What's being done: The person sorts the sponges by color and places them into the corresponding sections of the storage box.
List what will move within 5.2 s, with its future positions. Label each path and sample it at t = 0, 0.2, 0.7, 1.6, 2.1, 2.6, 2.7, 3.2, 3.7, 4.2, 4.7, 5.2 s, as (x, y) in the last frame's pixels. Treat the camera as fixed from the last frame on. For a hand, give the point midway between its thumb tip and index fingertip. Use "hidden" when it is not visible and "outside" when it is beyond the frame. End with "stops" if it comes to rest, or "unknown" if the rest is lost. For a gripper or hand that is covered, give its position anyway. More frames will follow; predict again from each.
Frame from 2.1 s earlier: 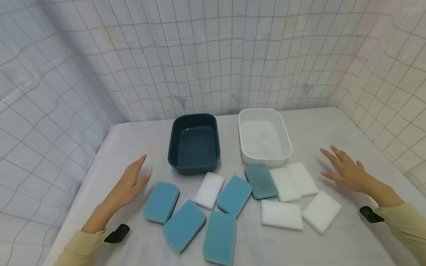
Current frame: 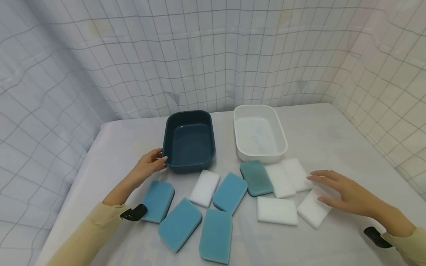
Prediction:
white sponge: (315, 207) (315, 207) (316, 208) (315, 208) (315, 208) (315, 208) (315, 208) (316, 205) (311, 198) (298, 186) (276, 175) (259, 163)
right hand: (307, 189) (306, 195) (307, 206) (306, 209) (306, 207) (308, 206) (308, 206) (308, 204) (302, 197) (289, 186) (270, 174) (253, 162)

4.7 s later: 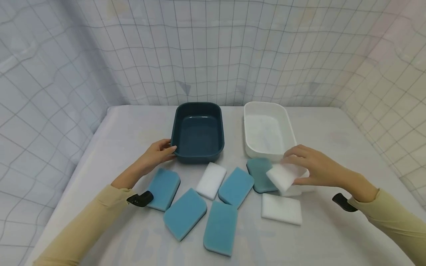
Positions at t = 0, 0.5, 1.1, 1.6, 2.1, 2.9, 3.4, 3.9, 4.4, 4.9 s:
white sponge: (285, 175) (269, 163) (248, 150) (230, 143) (211, 135) (202, 136) stops
right hand: (280, 174) (264, 161) (243, 148) (225, 143) (207, 135) (206, 119) (210, 122) (226, 132) (236, 139) (246, 144)

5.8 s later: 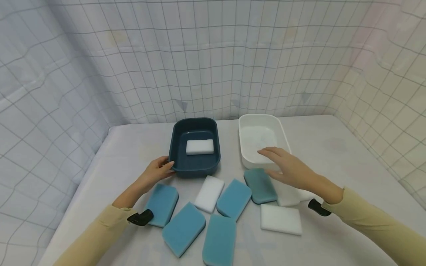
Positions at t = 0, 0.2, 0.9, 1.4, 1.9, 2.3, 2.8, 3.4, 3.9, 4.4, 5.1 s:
white sponge: (281, 219) (281, 219) (281, 219) (281, 219) (281, 219) (281, 219) (280, 219) (279, 217) (275, 206) (268, 193) (254, 177)
right hand: (256, 161) (260, 165) (273, 184) (272, 205) (270, 216) (269, 224) (266, 224) (267, 220) (261, 209) (256, 198) (241, 181)

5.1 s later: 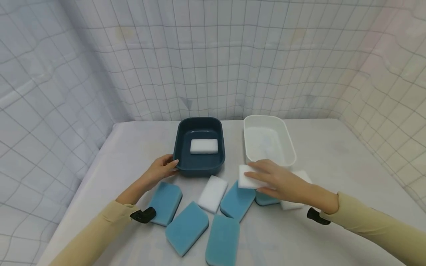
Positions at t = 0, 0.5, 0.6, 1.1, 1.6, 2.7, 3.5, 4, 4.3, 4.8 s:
white sponge: (257, 178) (246, 167) (245, 165) (239, 158) (230, 154) (207, 151) (201, 160) stops
right hand: (245, 183) (236, 172) (234, 170) (229, 163) (221, 159) (199, 155) (201, 150) (209, 149) (216, 150) (233, 156)

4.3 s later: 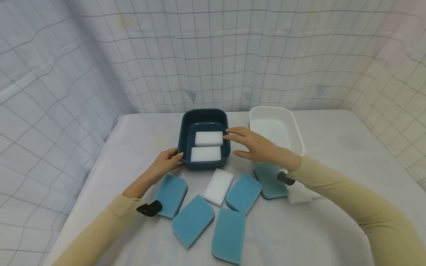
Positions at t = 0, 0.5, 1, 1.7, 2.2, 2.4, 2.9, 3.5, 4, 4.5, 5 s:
right hand: (222, 146) (241, 152) (262, 157) (284, 160) (301, 164) (305, 166) (310, 171) (307, 178) (303, 183) stops

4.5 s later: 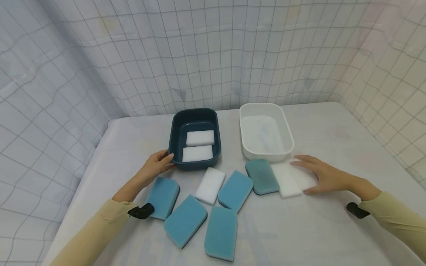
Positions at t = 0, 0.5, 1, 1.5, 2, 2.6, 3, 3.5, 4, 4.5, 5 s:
white sponge: (303, 176) (304, 175) (309, 174) (307, 175) (297, 174) (278, 173) (268, 166) (244, 150) (225, 143) (215, 141) (210, 138)
right hand: (290, 177) (291, 177) (297, 177) (295, 178) (286, 178) (270, 177) (258, 170) (235, 155) (216, 148) (205, 145) (199, 140)

